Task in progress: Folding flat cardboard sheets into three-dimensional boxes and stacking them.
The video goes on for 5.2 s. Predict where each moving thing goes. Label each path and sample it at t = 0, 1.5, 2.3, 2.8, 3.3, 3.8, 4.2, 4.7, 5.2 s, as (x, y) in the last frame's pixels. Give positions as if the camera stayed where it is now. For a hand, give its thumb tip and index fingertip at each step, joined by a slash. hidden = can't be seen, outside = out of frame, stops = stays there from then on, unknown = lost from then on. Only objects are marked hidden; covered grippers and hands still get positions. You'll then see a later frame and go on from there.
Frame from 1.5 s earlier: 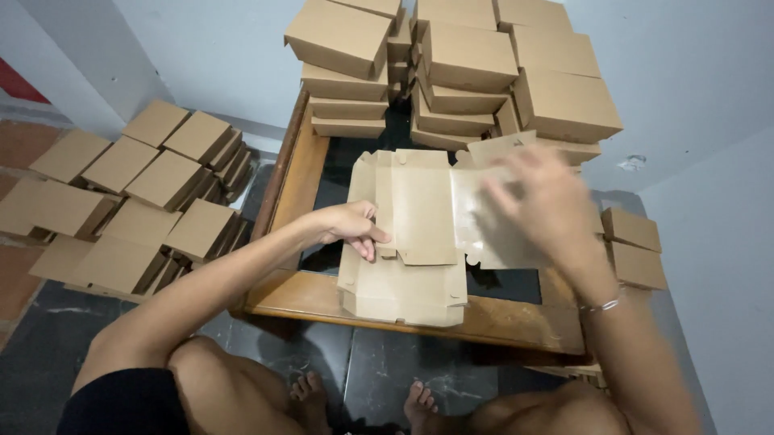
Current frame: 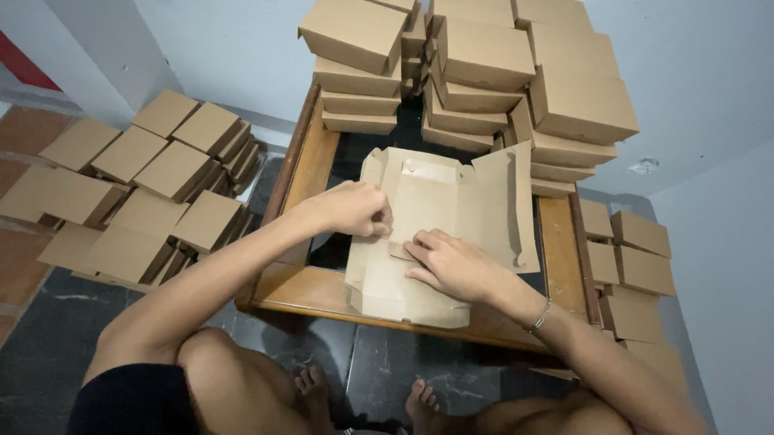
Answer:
brown die-cut cardboard box sheet: (457, 211) (455, 207) (438, 203) (431, 201) (433, 199) (433, 202) (434, 201) (438, 201) (412, 196)
left hand: (387, 237)/(379, 228) (396, 201)/(387, 191) (364, 188)/(380, 150) (383, 254)/(370, 236) (380, 226)/(372, 222) (384, 231)/(371, 213) (376, 224)/(374, 218) (417, 241)/(408, 217) (371, 234)/(373, 221)
right hand: (407, 272)/(412, 251) (427, 279)/(413, 261) (420, 263)/(419, 250) (424, 240)/(426, 247) (427, 237)/(430, 238) (406, 250)/(409, 246) (408, 253)/(402, 243) (445, 262)/(434, 242) (419, 254)/(419, 245)

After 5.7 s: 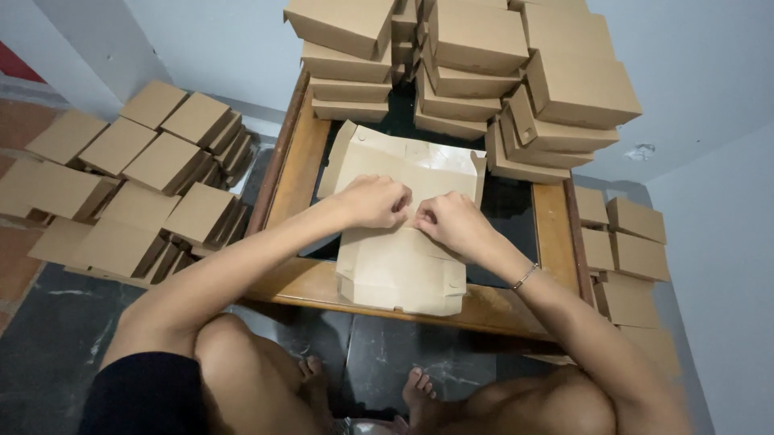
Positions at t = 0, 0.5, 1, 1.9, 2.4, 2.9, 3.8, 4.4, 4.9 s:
brown die-cut cardboard box sheet: (406, 181) (409, 180) (408, 184) (368, 184) (370, 180) (369, 170) (370, 174) (369, 173) (357, 172)
left hand: (403, 215)/(396, 212) (404, 212)/(397, 216) (406, 216)/(399, 211) (371, 222)/(375, 216) (392, 259)/(387, 226) (393, 212)/(391, 201) (388, 218)/(381, 197) (422, 227)/(419, 207) (406, 219)/(389, 216)
right hand: (423, 224)/(426, 225) (407, 227)/(423, 224) (432, 228)/(446, 226) (432, 238)/(431, 224) (425, 257)/(433, 235) (429, 229)/(434, 215) (430, 237)/(439, 204) (434, 254)/(447, 222) (416, 226)/(417, 224)

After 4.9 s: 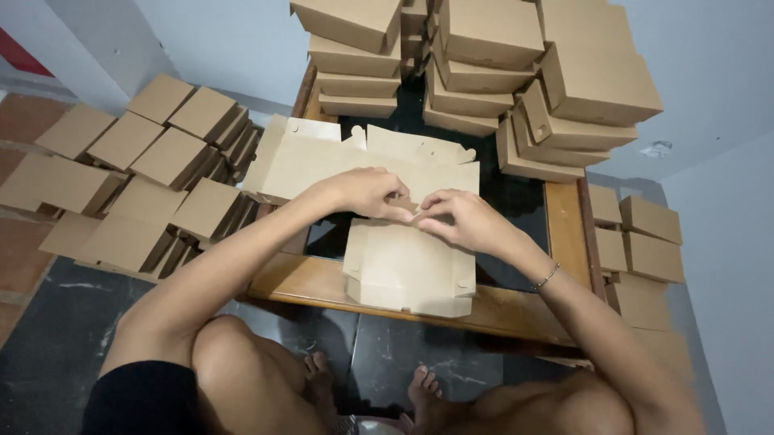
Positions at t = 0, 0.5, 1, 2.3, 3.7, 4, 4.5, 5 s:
brown die-cut cardboard box sheet: (360, 169) (359, 172) (359, 172) (422, 117) (465, 200) stops
left hand: (410, 217)/(393, 214) (409, 222)/(404, 215) (409, 210)/(402, 213) (476, 225)/(498, 181) (391, 224)/(386, 221) (390, 208)/(395, 194) (391, 205)/(397, 178) (396, 207)/(397, 181)
right hand: (421, 224)/(421, 221) (430, 229)/(433, 207) (411, 226)/(429, 208) (455, 227)/(463, 190) (444, 206)/(434, 192) (416, 234)/(405, 226) (400, 227)/(379, 223) (407, 225)/(382, 219)

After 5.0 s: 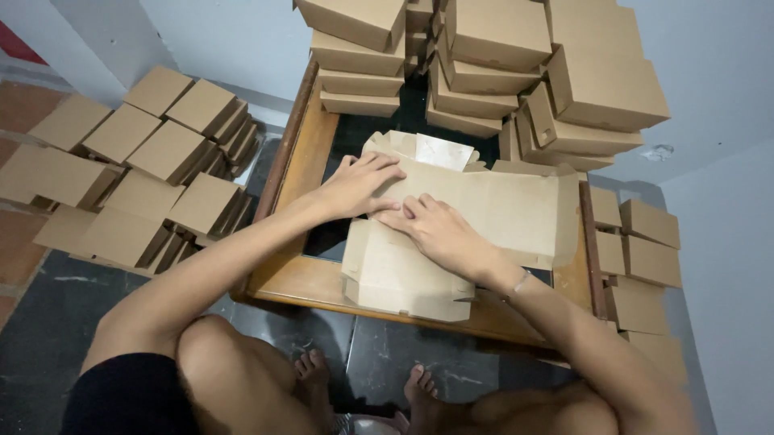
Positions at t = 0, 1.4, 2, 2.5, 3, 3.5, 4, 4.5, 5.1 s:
brown die-cut cardboard box sheet: (469, 203) (453, 200) (457, 194) (454, 194) (450, 194) (456, 202) (429, 190) (421, 185) (423, 182)
left hand: (398, 206)/(399, 180) (369, 186)/(378, 171) (390, 207)/(390, 210) (388, 203)/(389, 198) (384, 214)/(381, 199) (435, 231)/(428, 206) (404, 226)/(403, 207) (412, 225)/(401, 223) (409, 214)/(413, 214)
right hand: (408, 226)/(384, 218) (433, 250)/(433, 230) (440, 217)/(441, 223) (402, 224)/(419, 180) (431, 231)/(440, 184) (445, 236)/(456, 222) (421, 244)/(426, 230) (427, 224)/(434, 224) (412, 222)/(430, 214)

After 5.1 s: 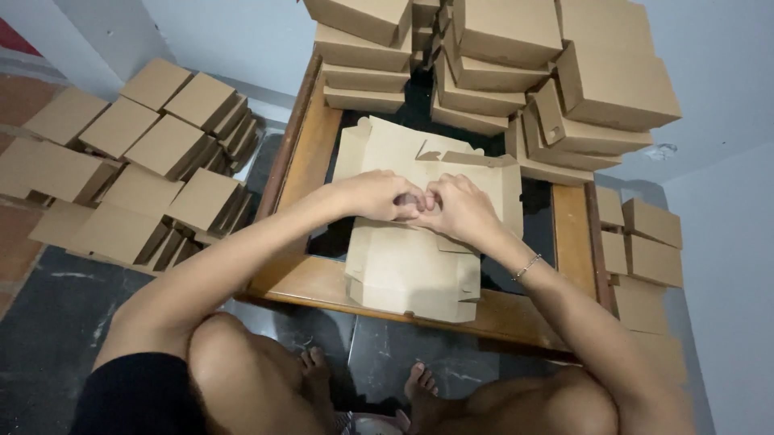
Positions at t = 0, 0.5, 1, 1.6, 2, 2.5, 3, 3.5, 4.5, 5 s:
brown die-cut cardboard box sheet: (428, 181) (424, 186) (425, 183) (381, 175) (379, 171) (382, 170) (377, 168) (381, 171) (367, 166) (363, 165)
left hand: (415, 213)/(418, 213) (426, 229)/(418, 210) (439, 240)/(429, 210) (383, 223)/(380, 213) (410, 228)/(405, 223) (407, 220)/(396, 197) (400, 212)/(391, 195) (431, 231)/(420, 205) (413, 238)/(419, 227) (414, 237)/(423, 222)
right hand: (417, 221)/(435, 213) (436, 238)/(453, 224) (452, 231)/(461, 226) (426, 256)/(427, 221) (434, 224)/(442, 230) (443, 232)/(453, 219) (396, 227)/(415, 206) (447, 236)/(460, 218) (437, 229)/(447, 227) (428, 233)/(443, 221)

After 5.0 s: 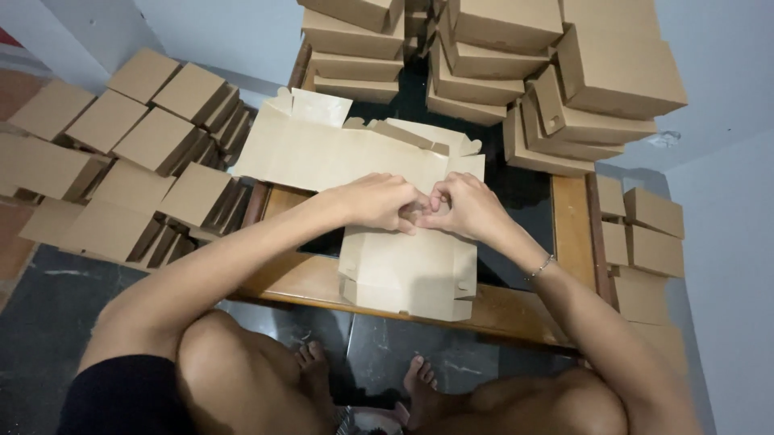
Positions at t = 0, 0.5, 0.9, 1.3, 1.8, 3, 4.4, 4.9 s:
brown die-cut cardboard box sheet: (357, 157) (359, 158) (363, 162) (371, 145) (410, 124) (389, 143) (408, 119) (406, 120)
left hand: (410, 231)/(419, 216) (402, 232)/(417, 215) (297, 194)/(302, 176) (355, 127)/(369, 124) (461, 123)/(465, 118) (437, 123)/(439, 141) (447, 150)/(442, 147) (450, 152)/(444, 146)
right hand: (424, 227)/(441, 214) (426, 225)/(442, 215) (447, 221)/(450, 215) (504, 169)/(496, 162) (493, 198)/(503, 145) (459, 159)/(471, 123) (465, 152)/(484, 150) (467, 148)/(487, 148)

